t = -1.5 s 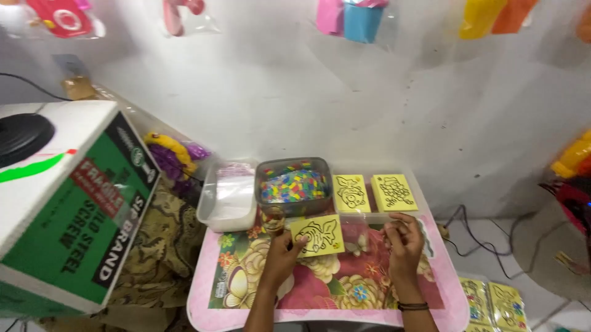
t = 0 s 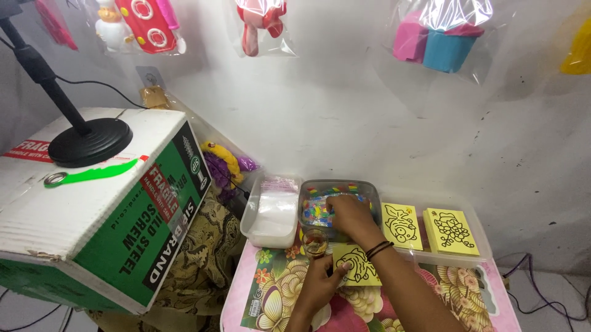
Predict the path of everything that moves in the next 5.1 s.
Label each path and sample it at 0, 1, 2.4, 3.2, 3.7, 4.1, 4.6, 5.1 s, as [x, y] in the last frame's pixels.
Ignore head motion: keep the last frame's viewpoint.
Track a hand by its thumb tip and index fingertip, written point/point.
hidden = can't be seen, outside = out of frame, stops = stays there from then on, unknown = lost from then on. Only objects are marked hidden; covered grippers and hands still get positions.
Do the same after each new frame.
yellow fish picture card in a clear plastic sleeve: [356, 265] [362, 265] [366, 277] [366, 284] [369, 291] stops
strip of small multicolored packets: hidden [329, 198] [408, 275] [389, 279] [382, 284] [376, 284] [370, 283] [369, 281]
left hand: [350, 261]/[351, 268] [351, 263]/[354, 263] [355, 277]/[358, 273] [356, 282]/[358, 286] [358, 289]/[362, 283] [364, 292]/[362, 294] stops
right hand: [339, 218]/[330, 213] [346, 204]/[342, 203] [405, 278]/[407, 260] [385, 281]/[390, 268] [381, 285]/[391, 279] [373, 284]/[389, 283] [370, 288]/[380, 282] [381, 284]/[389, 287]

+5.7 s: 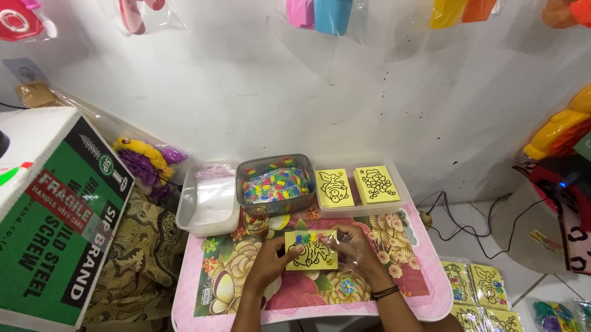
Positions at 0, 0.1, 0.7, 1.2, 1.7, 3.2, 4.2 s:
right hand: [323, 242]/[325, 242] [321, 242]/[323, 241] [319, 241]/[333, 253] [318, 242]/[331, 253] [319, 243]/[324, 243] [318, 241]/[320, 238] [326, 235]/[326, 235]

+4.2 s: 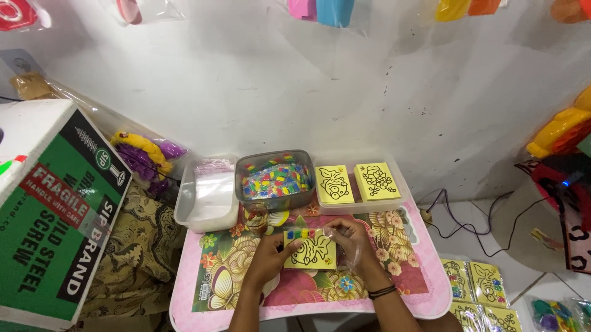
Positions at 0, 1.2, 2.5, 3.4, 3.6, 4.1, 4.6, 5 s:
strip of small multicolored packets: [301, 234] [291, 227] hidden hidden [283, 229] [284, 229] [284, 229] [289, 227]
thin wooden stick: hidden hidden hidden hidden hidden hidden [255, 208] [271, 208]
left hand: [302, 241]/[303, 248] [294, 233]/[297, 239] [289, 237]/[289, 240] [293, 231]/[291, 241] [294, 232]/[294, 237] [293, 232]/[294, 239] [294, 232]/[291, 242] [292, 232]/[297, 232]
right hand: [325, 231]/[325, 231] [371, 207]/[360, 223] [263, 226]/[258, 231] [258, 212]/[256, 216] [255, 208]/[256, 210] [255, 208]/[254, 210] [255, 210]/[271, 213] [273, 207]/[277, 208]

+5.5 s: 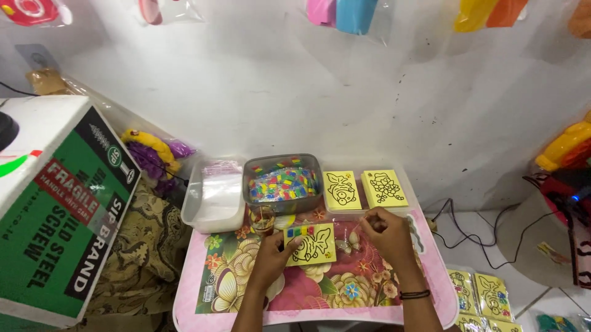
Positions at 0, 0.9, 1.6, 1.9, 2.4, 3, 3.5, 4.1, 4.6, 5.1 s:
right hand: [361, 223]/[363, 224] [360, 235]/[362, 240] [366, 230]/[369, 239] [370, 230]/[371, 236] [361, 232]/[362, 235] [360, 241]/[356, 225] [368, 229]/[365, 222] [368, 232]/[366, 227] [372, 231]/[370, 228] [369, 231]/[368, 222]

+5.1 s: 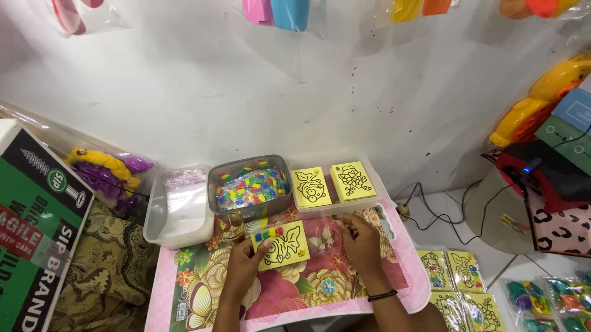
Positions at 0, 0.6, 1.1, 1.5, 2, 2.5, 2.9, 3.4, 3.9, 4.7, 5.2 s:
left hand: [271, 241]/[276, 240] [271, 242]/[276, 241] [271, 241]/[276, 241] [271, 241]/[276, 238] [271, 241]/[276, 240] [271, 244]/[275, 242] [273, 245]/[275, 251] [280, 250]/[282, 248] [278, 248]/[279, 250] [278, 247]/[280, 246] [280, 250]/[282, 251]
right hand: [340, 226]/[339, 217] [336, 225]/[334, 218] [343, 222]/[344, 219] [343, 226]/[341, 226] [340, 221]/[344, 216] [326, 236]/[325, 227] [304, 240]/[313, 242] [299, 241]/[300, 237] [312, 232]/[304, 235] [307, 233]/[293, 248] [301, 242]/[296, 239]

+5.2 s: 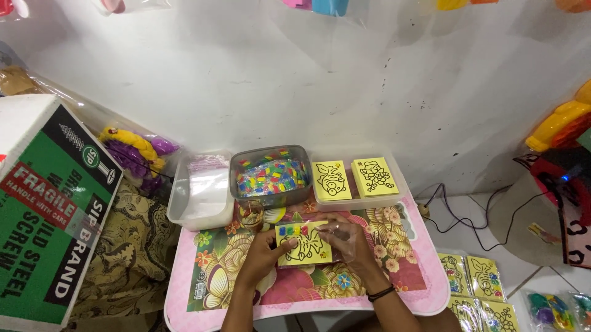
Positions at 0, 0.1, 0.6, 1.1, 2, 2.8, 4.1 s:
right hand: [319, 234]/[314, 230] [316, 235]/[312, 231] [314, 236]/[311, 232] [314, 235]/[307, 235] [316, 234]/[310, 230] [312, 245]/[312, 238] [309, 244]/[308, 231]

